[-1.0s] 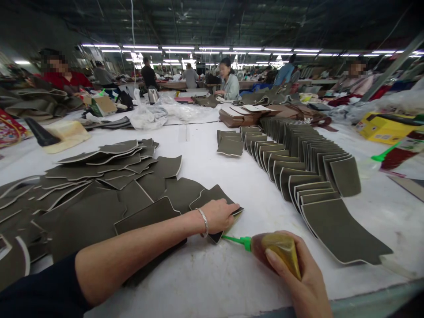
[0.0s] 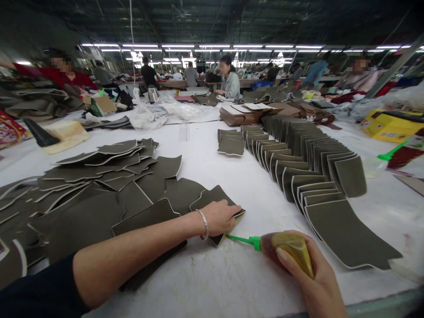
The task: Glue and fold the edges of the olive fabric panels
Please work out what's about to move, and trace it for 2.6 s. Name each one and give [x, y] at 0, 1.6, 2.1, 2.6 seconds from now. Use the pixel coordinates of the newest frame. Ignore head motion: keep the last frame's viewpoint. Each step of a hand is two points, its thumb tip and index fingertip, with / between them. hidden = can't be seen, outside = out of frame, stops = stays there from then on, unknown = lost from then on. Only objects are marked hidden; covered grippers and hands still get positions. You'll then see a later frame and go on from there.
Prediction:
amber glue bottle with green nozzle: [285, 251] [288, 245] [294, 240] [303, 247]
right hand: [277, 247]/[284, 236] [283, 237]/[289, 231] [291, 235]/[297, 229] [306, 241]/[296, 230]

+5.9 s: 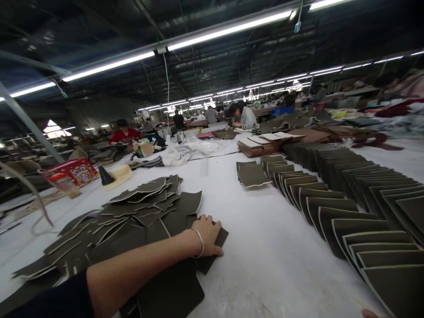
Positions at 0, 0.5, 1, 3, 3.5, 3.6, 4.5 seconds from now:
olive fabric panel: [209, 245] [198, 230] [246, 299] [242, 272] stops
left hand: [224, 251]/[219, 222] [210, 224]/[215, 230] outside/[269, 299] [261, 290]/[267, 289] [267, 292]/[273, 287] stops

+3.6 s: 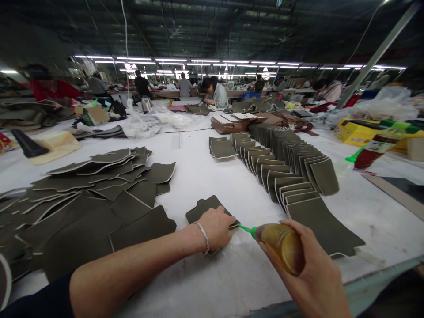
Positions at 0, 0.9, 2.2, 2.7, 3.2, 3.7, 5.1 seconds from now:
amber glue bottle with green nozzle: [279, 245] [288, 245] [274, 267] [267, 277] [273, 264] [286, 253] [277, 271]
right hand: [267, 242]/[281, 223] [276, 239]/[290, 230] [268, 261]/[275, 250] [265, 267]/[273, 252] [272, 255]/[279, 243] [277, 252]/[292, 238] [271, 263]/[279, 253]

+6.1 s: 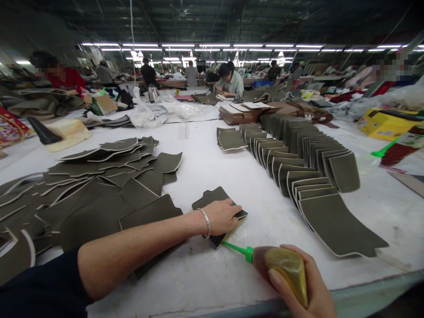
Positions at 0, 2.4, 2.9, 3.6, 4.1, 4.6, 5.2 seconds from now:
amber glue bottle with green nozzle: [279, 270] hidden hidden hidden [345, 271] [337, 263] [297, 234]
olive fabric panel: [219, 212] hidden hidden [234, 149] stops
olive fabric panel: [167, 163] hidden hidden [216, 216] [219, 214] stops

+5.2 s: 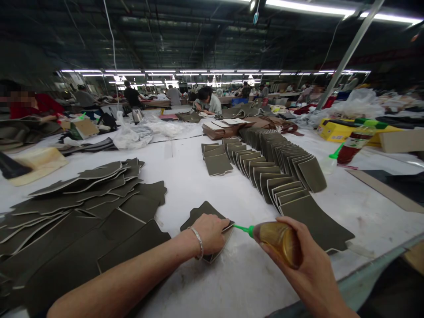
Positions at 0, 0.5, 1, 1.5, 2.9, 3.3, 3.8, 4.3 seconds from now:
amber glue bottle with green nozzle: [277, 240] [276, 242] [280, 240] [276, 250] [276, 260] [278, 249] [282, 246] [274, 265]
right hand: [267, 241]/[278, 222] [265, 239]/[276, 223] [270, 238]/[281, 225] [269, 247]/[277, 232] [268, 256]/[277, 243] [270, 248]/[279, 235] [274, 246]/[285, 232] [268, 259]/[274, 249]

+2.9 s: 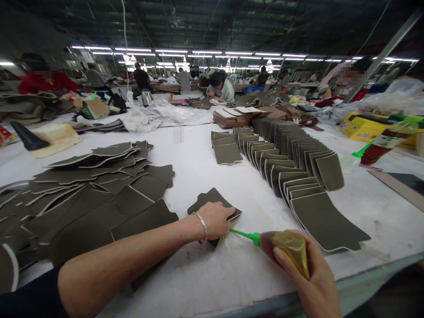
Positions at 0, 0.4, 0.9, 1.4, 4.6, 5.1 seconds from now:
amber glue bottle with green nozzle: [284, 251] [286, 241] [291, 239] [281, 255] hidden hidden
olive fabric panel: [214, 214] [215, 213] [214, 213] [214, 214] [239, 156] [239, 156]
right hand: [277, 246]/[286, 235] [279, 238]/[288, 227] [282, 237]/[295, 225] [276, 248]/[281, 240] unknown

